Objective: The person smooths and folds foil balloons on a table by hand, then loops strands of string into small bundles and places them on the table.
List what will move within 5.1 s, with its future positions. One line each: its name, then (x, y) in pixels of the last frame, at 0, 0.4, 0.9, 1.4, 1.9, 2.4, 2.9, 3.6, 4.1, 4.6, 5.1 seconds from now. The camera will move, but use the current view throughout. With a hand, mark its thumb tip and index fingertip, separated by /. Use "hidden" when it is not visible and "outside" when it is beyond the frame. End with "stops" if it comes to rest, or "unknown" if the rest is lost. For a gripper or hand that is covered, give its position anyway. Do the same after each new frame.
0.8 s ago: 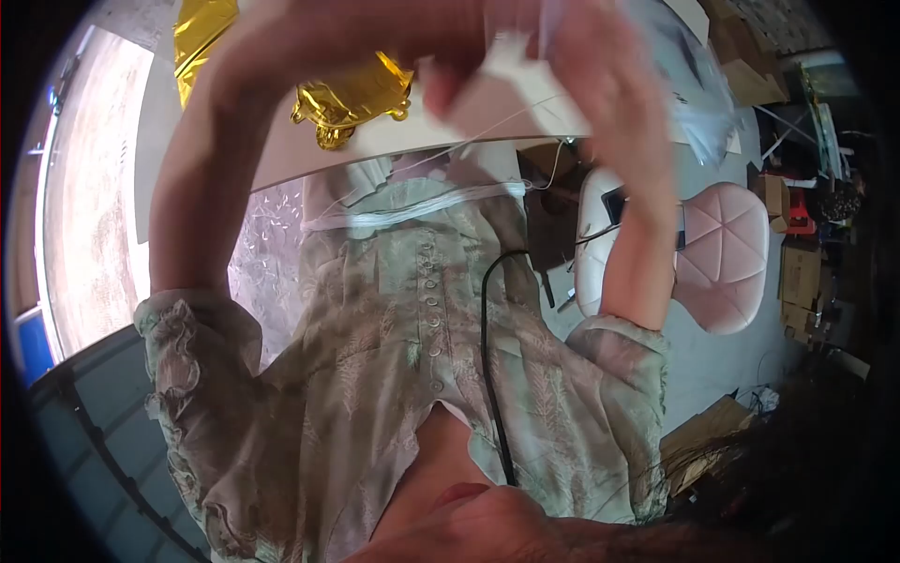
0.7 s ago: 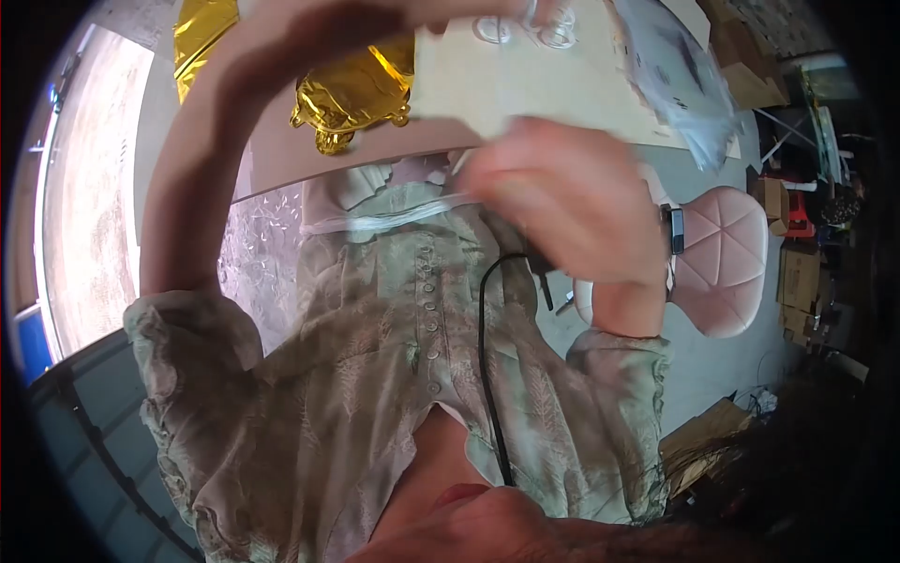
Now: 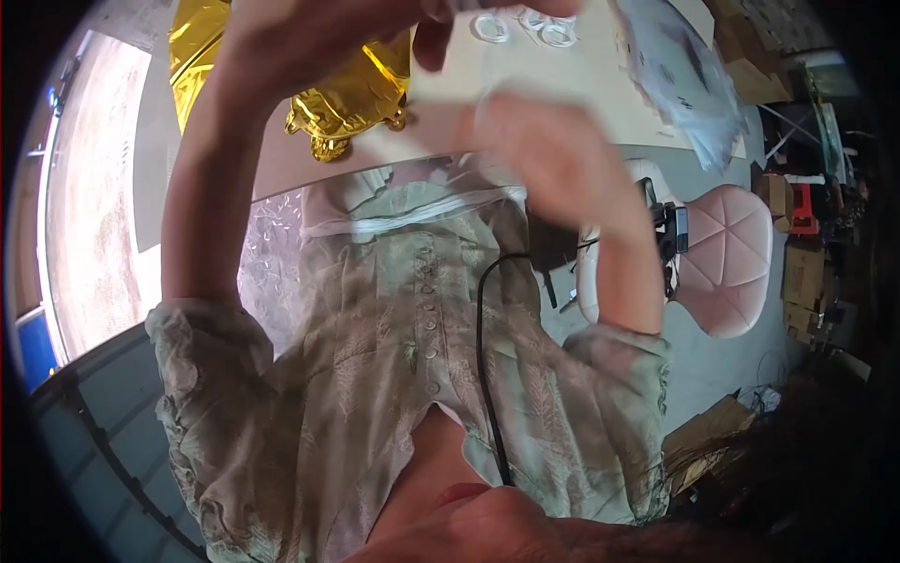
white string: (464, 7) (482, 142) (469, 140) (522, 81) (488, 29) stops
white string: hidden hidden hidden hidden hidden (443, 240) (472, 230) (526, 129) (503, 141) (485, 84) (438, 34)
left hand: (469, 52)/(484, 59) (456, 130)/(476, 121) (451, 158)/(449, 143) (478, 84)/(514, 66) (475, 28)/(441, 27) (520, 71)/(503, 62) outside/(546, 10) (496, 178)/(524, 168) (458, 154)/(494, 153) (432, 103)/(450, 82) (458, 39)/(466, 59)
right hand: (513, 108)/(492, 109) (533, 133)/(508, 125) (474, 211)/(457, 190) (592, 93)/(574, 90) (481, 233)/(487, 223) (520, 254)/(523, 245) (597, 148)/(532, 170) (629, 52)/(611, 50) (602, 72)/(580, 68) (516, 176)/(508, 165) (459, 230)/(437, 230)

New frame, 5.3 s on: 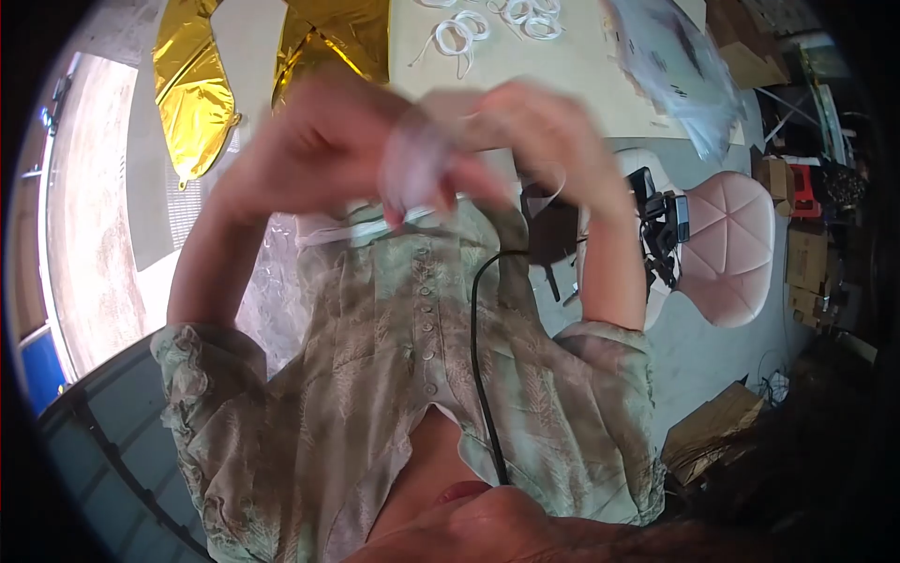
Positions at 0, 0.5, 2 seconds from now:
white string: (416, 166) (489, 104) hidden
left hand: (418, 226)/(429, 195) (457, 104)/(466, 90) unknown
right hand: (505, 104)/(488, 111) (517, 74)/(494, 79) unknown

